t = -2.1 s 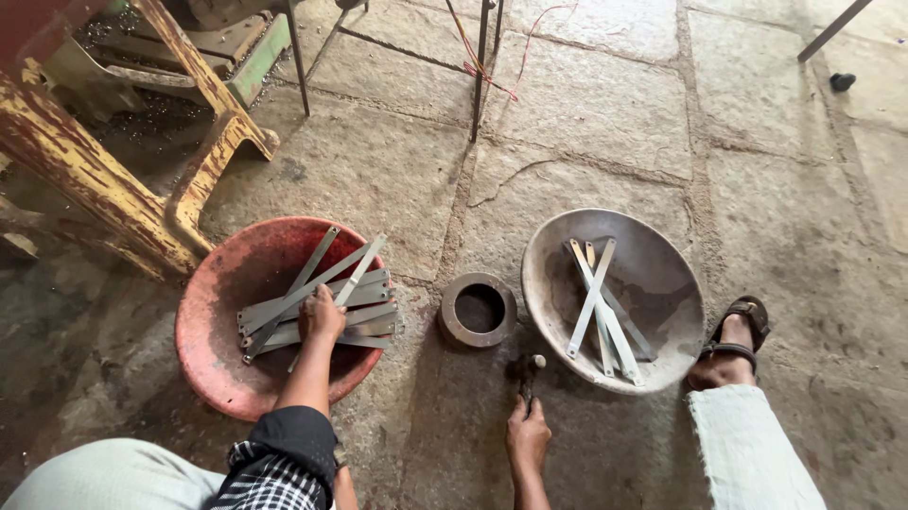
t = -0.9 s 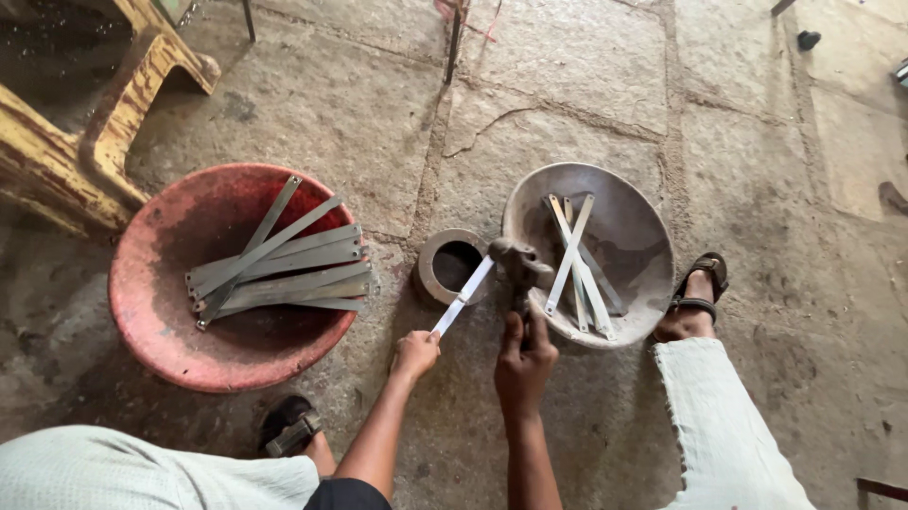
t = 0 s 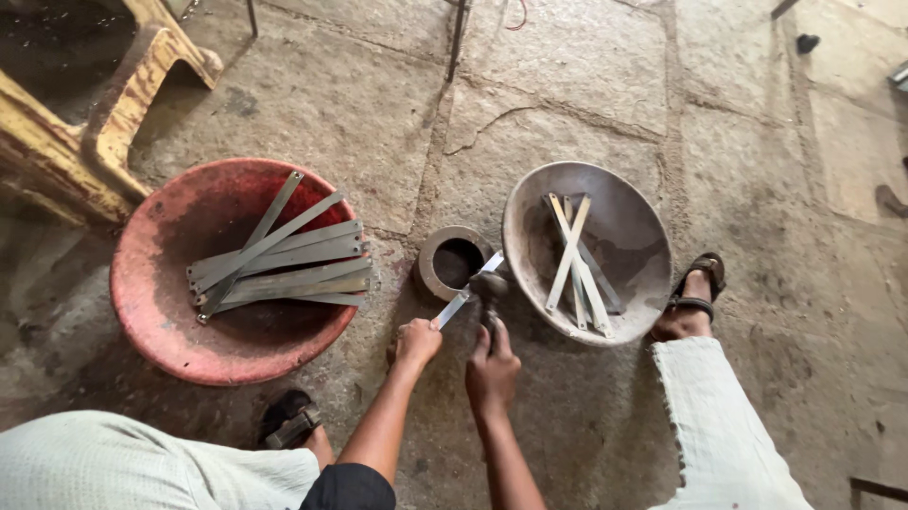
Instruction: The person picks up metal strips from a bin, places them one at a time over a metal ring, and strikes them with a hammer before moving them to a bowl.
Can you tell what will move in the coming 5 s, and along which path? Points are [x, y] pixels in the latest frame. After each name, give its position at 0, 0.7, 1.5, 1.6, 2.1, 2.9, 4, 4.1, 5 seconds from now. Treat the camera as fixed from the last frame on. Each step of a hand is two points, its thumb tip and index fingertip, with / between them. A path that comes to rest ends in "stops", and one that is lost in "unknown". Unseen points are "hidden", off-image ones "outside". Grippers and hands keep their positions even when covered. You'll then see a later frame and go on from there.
ball-peen hammer: [490, 309] [506, 319] [480, 312] [463, 307] [471, 326] [516, 300] [527, 338] [522, 340] [495, 301]
flat metal strip: [444, 315] [427, 312] [432, 307] [431, 309] [433, 309] [406, 333] [383, 275] [392, 282] [386, 313]
left hand: [434, 319]/[429, 329] [421, 325]/[418, 314] [415, 310]/[417, 315] [416, 312]/[417, 316] [412, 313]/[415, 316] [400, 345]/[389, 345] [399, 292]/[401, 294] [409, 286]/[408, 285] [420, 297]/[417, 307]
right hand: [486, 330]/[493, 314] [501, 333]/[511, 324] [469, 334]/[477, 316] [463, 320]/[467, 310] [467, 345]/[475, 336] [507, 327]/[508, 316] [524, 348]/[528, 348] [519, 352]/[523, 350] [490, 322]/[497, 312]

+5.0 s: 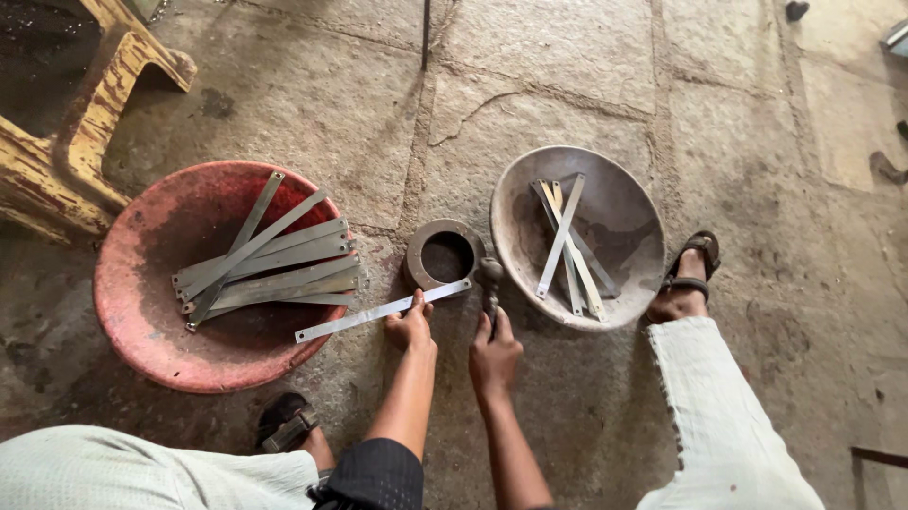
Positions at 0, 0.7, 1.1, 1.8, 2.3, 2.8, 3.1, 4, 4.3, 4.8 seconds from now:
ball-peen hammer: [491, 295] [471, 363] [483, 340] [472, 323] [501, 318] [505, 289] [498, 287] [532, 319] [511, 307] [503, 287]
flat metal strip: [384, 310] [505, 238] [575, 243] stops
flat metal strip: hidden hidden hidden [282, 289] [412, 315] [398, 324] [402, 324] [383, 273] [389, 304] [388, 306]
left hand: [416, 293]/[414, 303] [540, 262]/[527, 264] [443, 245]/[442, 236] [280, 293]/[284, 291] [434, 295]/[428, 295] [422, 306]/[416, 313] [427, 305]/[420, 309] [393, 269]/[387, 267] [401, 298]/[391, 299] [398, 300]/[392, 305]
right hand: [486, 316]/[494, 306] [464, 364]/[465, 364] [481, 349]/[488, 354] [476, 341]/[482, 328] [496, 335]/[510, 310] [502, 303]/[515, 278] [491, 304]/[503, 277] [526, 323]/[537, 312] [507, 318]/[519, 302] [491, 300]/[507, 277]

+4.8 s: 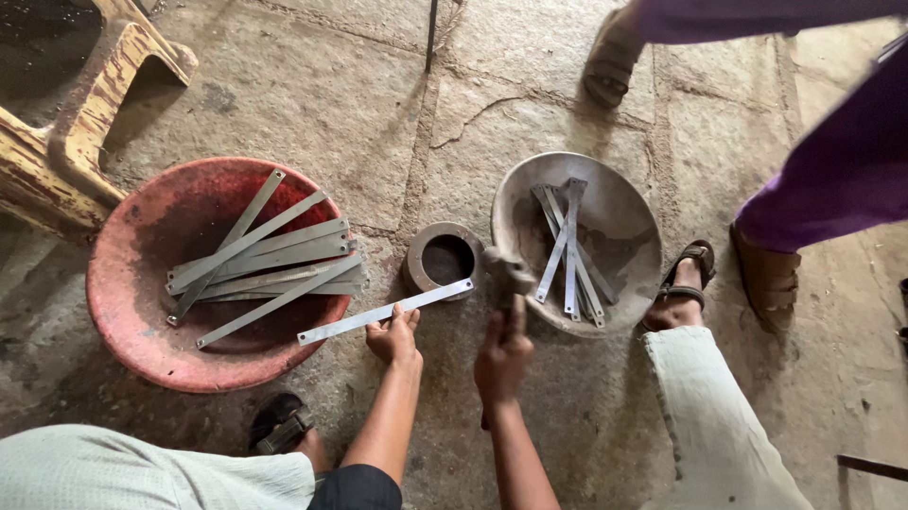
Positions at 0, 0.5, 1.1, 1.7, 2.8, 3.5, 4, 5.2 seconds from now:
ball-peen hammer: [506, 297] [480, 306] [494, 352] [481, 354] [511, 311] [489, 296] [521, 316] [500, 343]
flat metal strip: [386, 312] [383, 317] [403, 298] [583, 245] stops
flat metal strip: [279, 302] [279, 302] [279, 302] [279, 302] [401, 325] [393, 328] [395, 294] [410, 278]
left hand: [396, 306]/[390, 311] [396, 308]/[392, 311] [420, 293]/[416, 295] [454, 235]/[453, 232] [416, 310]/[403, 320] [414, 310]/[400, 320] [400, 287]/[398, 285] [416, 271]/[414, 267]
right hand: [495, 311]/[511, 287] [481, 313]/[491, 295] [486, 357]/[499, 346] [477, 365]/[487, 353] [503, 328]/[516, 309] [484, 311]/[497, 293] [513, 324]/[525, 308] [492, 346]/[503, 337]

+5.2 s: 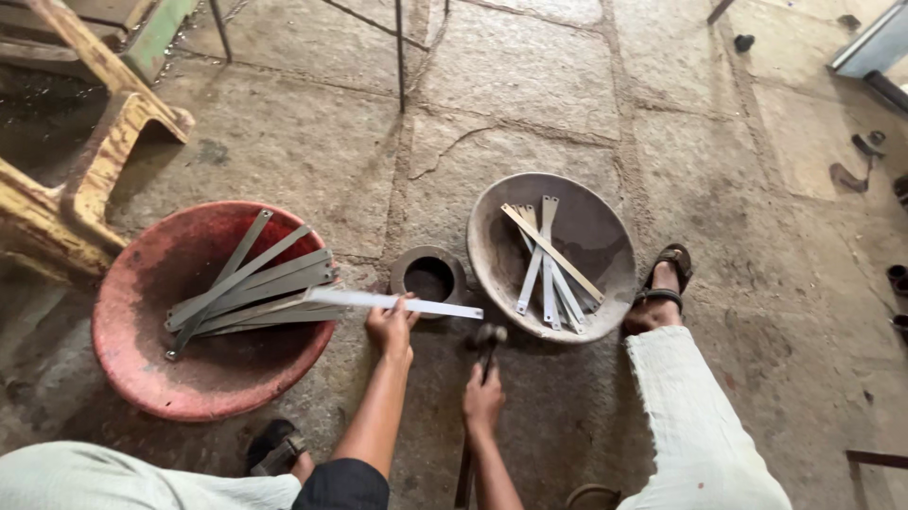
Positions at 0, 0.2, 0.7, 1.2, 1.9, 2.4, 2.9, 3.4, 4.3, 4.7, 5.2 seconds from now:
ball-peen hammer: [485, 360] [474, 368] [470, 369] [473, 371] [481, 309] [481, 283] [467, 295] [460, 296] [490, 284] [444, 254] [455, 244]
flat metal strip: [394, 303] [472, 278] [548, 267] stops
flat metal strip: hidden hidden hidden [273, 327] [371, 310] [395, 350] [374, 362] [367, 368] [359, 279] [353, 278] [361, 278]
left hand: [401, 297]/[398, 293] [482, 276]/[483, 275] [359, 268]/[365, 255] [262, 329]/[263, 324] [372, 303]/[364, 309] [405, 342]/[395, 345] [382, 352]/[375, 354] [377, 358]/[370, 362] [382, 266]/[375, 270] [374, 266]/[360, 274] [383, 266]/[371, 282]
right hand: [477, 363]/[488, 354] [469, 377]/[479, 370] [468, 377]/[480, 367] [469, 382]/[480, 370] [476, 323]/[484, 306] [479, 296]/[486, 279] [469, 310]/[472, 286] [458, 313]/[463, 292] [487, 292]/[494, 274] [440, 259]/[446, 243] [453, 258]/[456, 246]

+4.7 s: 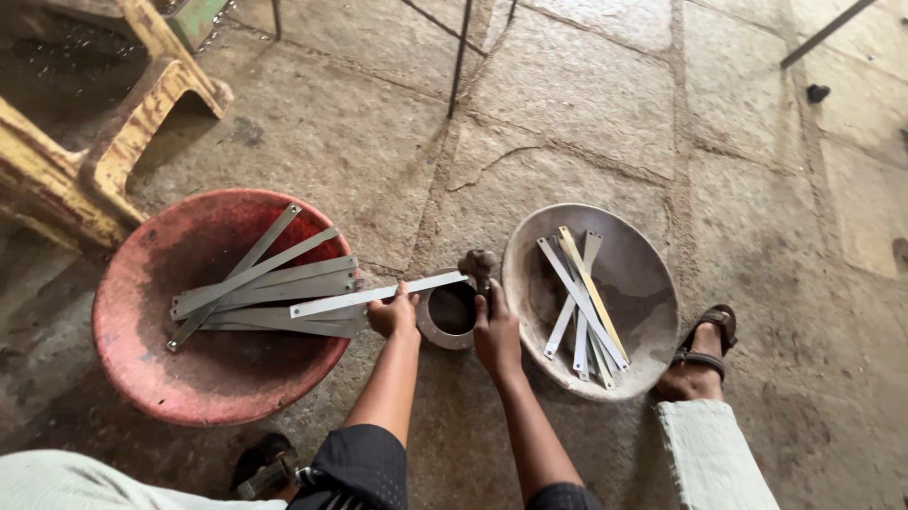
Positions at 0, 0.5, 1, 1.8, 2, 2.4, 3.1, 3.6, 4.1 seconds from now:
ball-peen hammer: [484, 288] [497, 279] [514, 297] [483, 280] [489, 291] [500, 340] [468, 347] [474, 351] [502, 320]
flat metal strip: [379, 293] [387, 293] [384, 287] [378, 294] [377, 295] [495, 233] [579, 354] stops
left hand: [402, 282]/[386, 288] [410, 282]/[395, 297] [407, 279]/[395, 281] [404, 278]/[396, 290] [401, 278]/[390, 288] [526, 248]/[511, 253] [449, 245]/[447, 245] [288, 352]/[292, 325] [307, 317]/[296, 317]
right hand: [479, 294]/[487, 276] [493, 294]/[497, 280] [510, 302]/[519, 285] [478, 292]/[490, 272] [485, 303]/[495, 285] [487, 351]/[504, 329] [466, 363]/[476, 342] [467, 369]/[488, 361] [490, 339]/[487, 356]

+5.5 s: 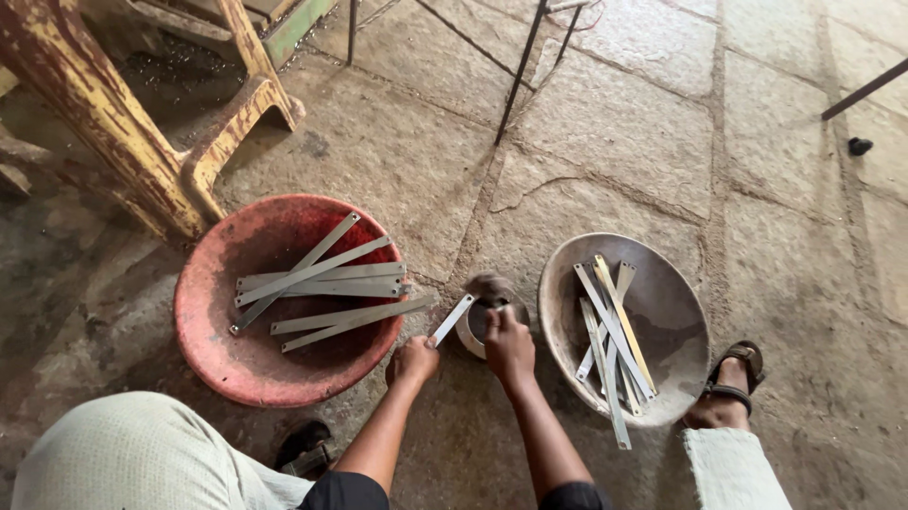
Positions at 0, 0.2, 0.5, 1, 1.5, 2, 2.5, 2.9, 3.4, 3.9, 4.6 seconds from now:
ball-peen hammer: [497, 306] [506, 298] [495, 304] [527, 308] [533, 323] [510, 307] [504, 302] [488, 315] [499, 327] [500, 339] [482, 343]
flat metal strip: [606, 374] [606, 374] [606, 374] [606, 374] [606, 374] [606, 374] [606, 374] [606, 374] [606, 374] [606, 374] [582, 340]
flat metal strip: [424, 351] [423, 352] [422, 352] [430, 346] [388, 347] [393, 356] [394, 353] [395, 351] [391, 346] [592, 298] [602, 316]
left hand: [433, 338]/[430, 346] [432, 338]/[428, 347] [430, 338]/[427, 346] [436, 317]/[444, 330] [395, 339]/[390, 337] [399, 355]/[396, 353] [401, 351]/[393, 348] [400, 349]/[396, 345] [398, 336]/[398, 338] [608, 310]/[594, 306] [587, 355]/[589, 370]
right hand: [496, 305]/[498, 312] [502, 304]/[506, 315] [495, 310]/[502, 323] [526, 311]/[528, 317] [532, 329]/[534, 330] [504, 315]/[508, 324] [494, 312]/[497, 314] [480, 318]/[482, 325] [496, 332]/[499, 343] [495, 369]/[499, 375] [503, 375]/[508, 386]

